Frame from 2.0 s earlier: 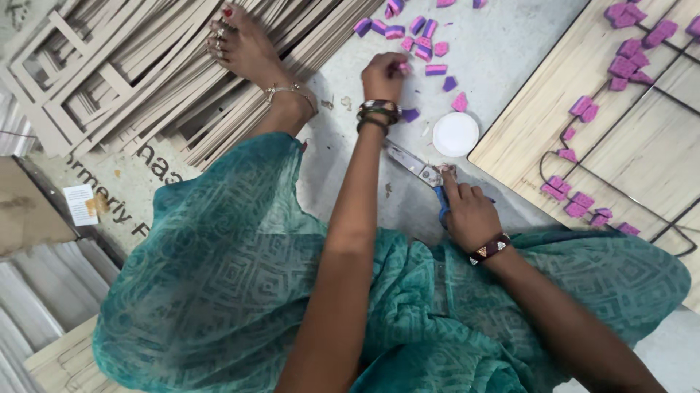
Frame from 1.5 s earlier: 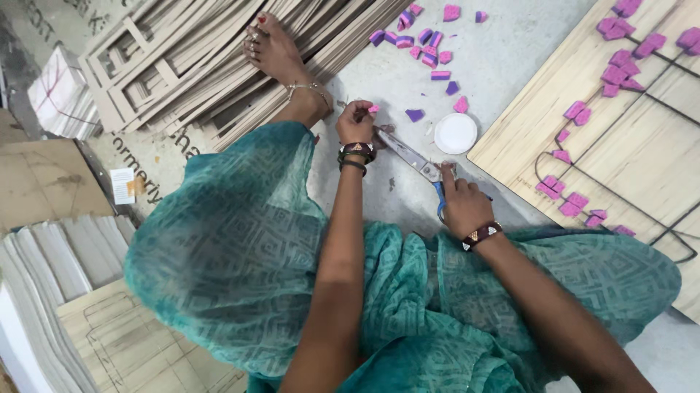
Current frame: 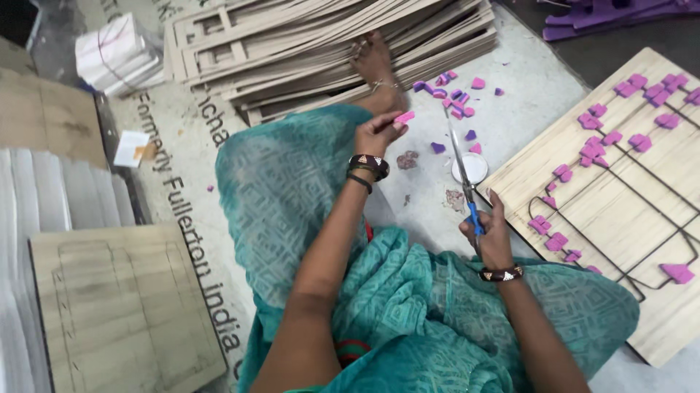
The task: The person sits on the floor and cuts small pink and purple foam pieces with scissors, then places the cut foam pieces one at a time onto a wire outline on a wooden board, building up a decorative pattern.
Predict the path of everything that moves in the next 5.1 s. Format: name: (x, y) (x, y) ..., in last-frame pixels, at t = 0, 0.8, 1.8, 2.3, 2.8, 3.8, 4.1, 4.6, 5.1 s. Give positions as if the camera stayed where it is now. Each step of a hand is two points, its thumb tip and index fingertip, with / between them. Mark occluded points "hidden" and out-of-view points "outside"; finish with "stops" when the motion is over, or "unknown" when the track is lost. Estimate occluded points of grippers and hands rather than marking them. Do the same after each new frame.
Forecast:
blue-handled scissors: (467, 188) (449, 211) (461, 207) (487, 206) (507, 204) (446, 215) (433, 206) stops
pink and purple foam piece: (404, 118) (442, 172) (458, 174) (491, 169) (513, 167) (436, 179) (427, 178) (421, 179) (399, 167)
left hand: (402, 120)/(403, 109) (439, 173)/(440, 166) (376, 157)/(372, 140) (309, 134)/(309, 130) (365, 73)/(362, 61) (416, 169)/(432, 145) (419, 177)/(435, 165) (414, 177)/(430, 165) (394, 158)/(411, 154)
right hand: (458, 225)/(488, 191) (441, 249)/(470, 202) (448, 242)/(480, 207) (466, 238)/(499, 206) (485, 230)/(522, 201) (447, 246)/(453, 205) (435, 235)/(438, 201) (423, 241)/(437, 210) (425, 239)/(451, 205)

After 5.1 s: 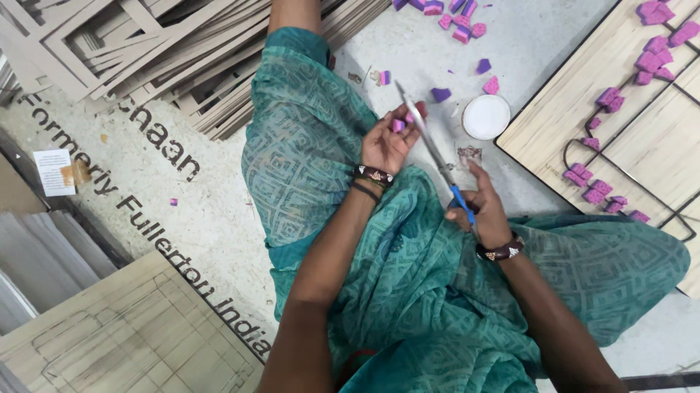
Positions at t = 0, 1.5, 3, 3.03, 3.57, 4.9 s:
blue-handled scissors: (446, 175) (450, 157) stops
pink and purple foam piece: (398, 126) (413, 140) (428, 151) (428, 151) (488, 93) hidden
left hand: (391, 116)/(410, 103) (408, 147)/(409, 131) (418, 155)/(428, 142) (418, 156)/(428, 142) (485, 95)/(492, 80) unknown
right hand: (445, 212)/(469, 161) (469, 160)/(476, 134) (452, 182)/(444, 145) (453, 181)/(445, 143) (647, 131)/outside (670, 144)/outside

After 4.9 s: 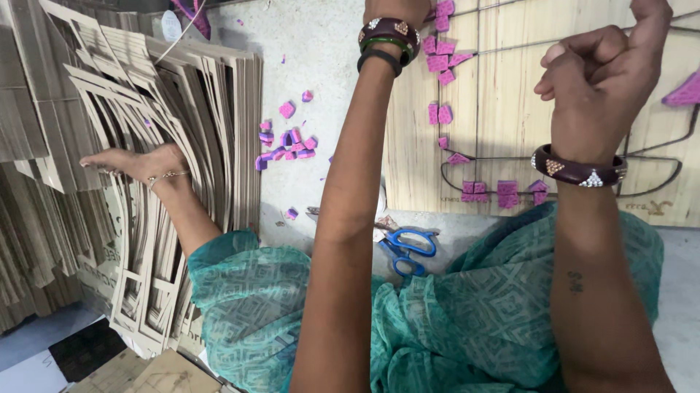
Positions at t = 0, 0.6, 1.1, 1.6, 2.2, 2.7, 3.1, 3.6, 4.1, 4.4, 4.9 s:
right hand: (565, 68)/(620, 7) (559, 69)/(613, 4) (560, 56)/outside (474, 114)/(475, 58) (410, 184)/(382, 165) (410, 188)/(377, 155) (409, 181)/(366, 159) (413, 182)/(387, 149) (410, 186)/(385, 153) (417, 174)/(388, 155) (410, 178)/(374, 156)

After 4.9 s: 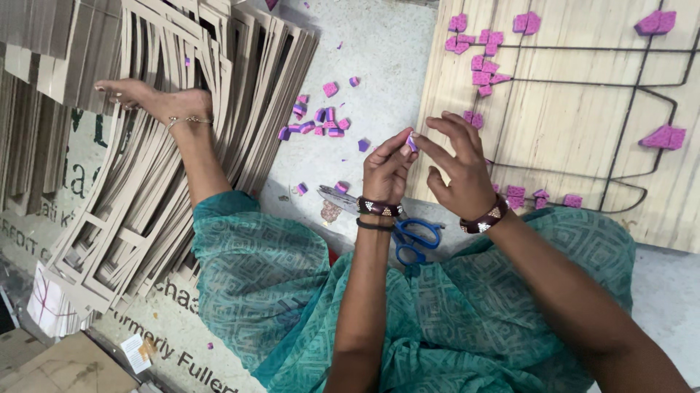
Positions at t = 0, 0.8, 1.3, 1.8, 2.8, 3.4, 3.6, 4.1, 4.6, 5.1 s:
pink and purple foam piece: (411, 143) (423, 141) (462, 51) hidden hidden hidden hidden hidden hidden hidden
left hand: (404, 149)/(407, 131) (413, 147)/(416, 128) (464, 49)/(458, 44) (462, 51)/(459, 45) (454, 51)/(455, 45) (452, 55)/(452, 53) (455, 51)/(451, 53) (448, 53)/(454, 48) (452, 55)/(454, 51) (455, 55)/(452, 53)
right hand: (436, 166)/(416, 137) (469, 139)/(459, 96) (572, 105)/(596, 55) (560, 104)/(587, 60) (551, 103)/(577, 62) (555, 103)/(574, 65) (559, 101)/(579, 60) stops

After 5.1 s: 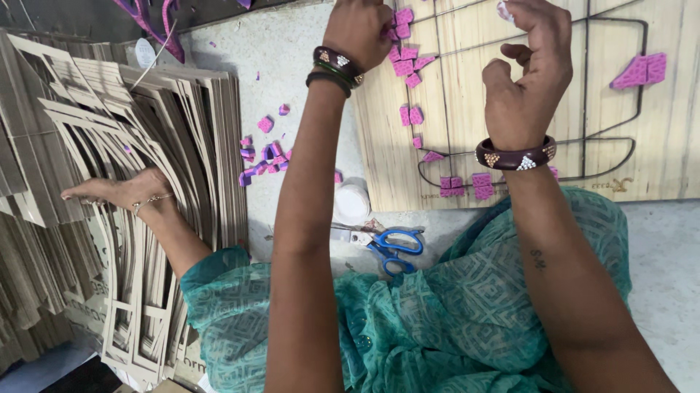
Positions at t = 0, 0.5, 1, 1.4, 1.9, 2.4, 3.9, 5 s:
blue-handled scissors: (361, 237) (361, 237) (361, 237) (361, 237) (363, 234) (374, 224) (366, 244) (353, 237)
pink and purple foam piece: hidden hidden (383, 31) (303, 138) (302, 252) (307, 240) (321, 228) (319, 230)
left hand: (386, 31)/(382, 30) (382, 37)/(380, 34) (379, 33)/(378, 25) (305, 148)/(296, 142) (307, 254)/(299, 255) (310, 241)/(303, 246) (322, 240)/(314, 228) (320, 236)/(312, 227)
right hand: (502, 63)/(503, 15) (500, 62)/(502, 17) (501, 62)/(504, 18) (481, 65)/(478, 31) (407, 245)/(381, 223) (421, 232)/(390, 201) (414, 268)/(391, 207) (389, 246)/(380, 205)

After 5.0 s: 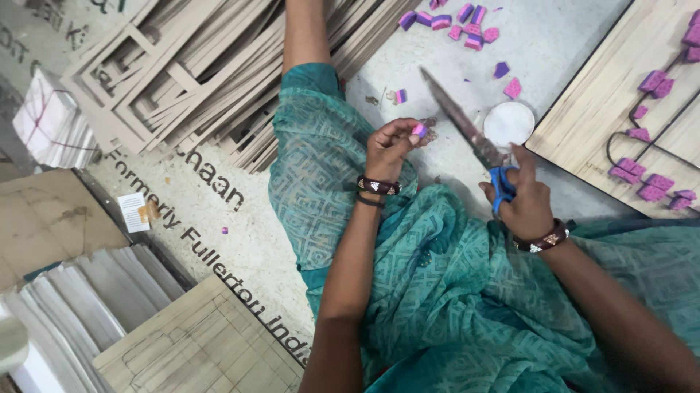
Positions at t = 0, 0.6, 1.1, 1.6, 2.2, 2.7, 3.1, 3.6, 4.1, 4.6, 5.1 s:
blue-handled scissors: (489, 155) (474, 164) (479, 168) (481, 166) (477, 163) (475, 164) (471, 161) (483, 157) (469, 168) (451, 167) (450, 170)
pink and purple foam piece: (420, 131) (393, 125) (394, 121) (409, 126) (422, 137) (420, 134) (420, 128) (412, 129) (389, 123) (400, 126) (387, 121)
left hand: (414, 138)/(415, 123) (387, 134)/(389, 118) (386, 129)/(391, 108) (395, 138)/(401, 116) (403, 147)/(410, 129) (403, 142)/(407, 129) (406, 138)/(408, 132) (401, 132)/(409, 119) (383, 133)/(382, 115) (396, 136)/(394, 117) (383, 128)/(383, 114)
right hand: (484, 189)/(517, 146) (477, 197)/(510, 147) (475, 214)/(519, 147) (476, 219)/(523, 150) (467, 217)/(514, 143) (476, 197)/(500, 148) (481, 202)/(489, 152) (486, 187)/(504, 143) (474, 196)/(505, 144) (464, 199)/(475, 144) (449, 200)/(481, 148)

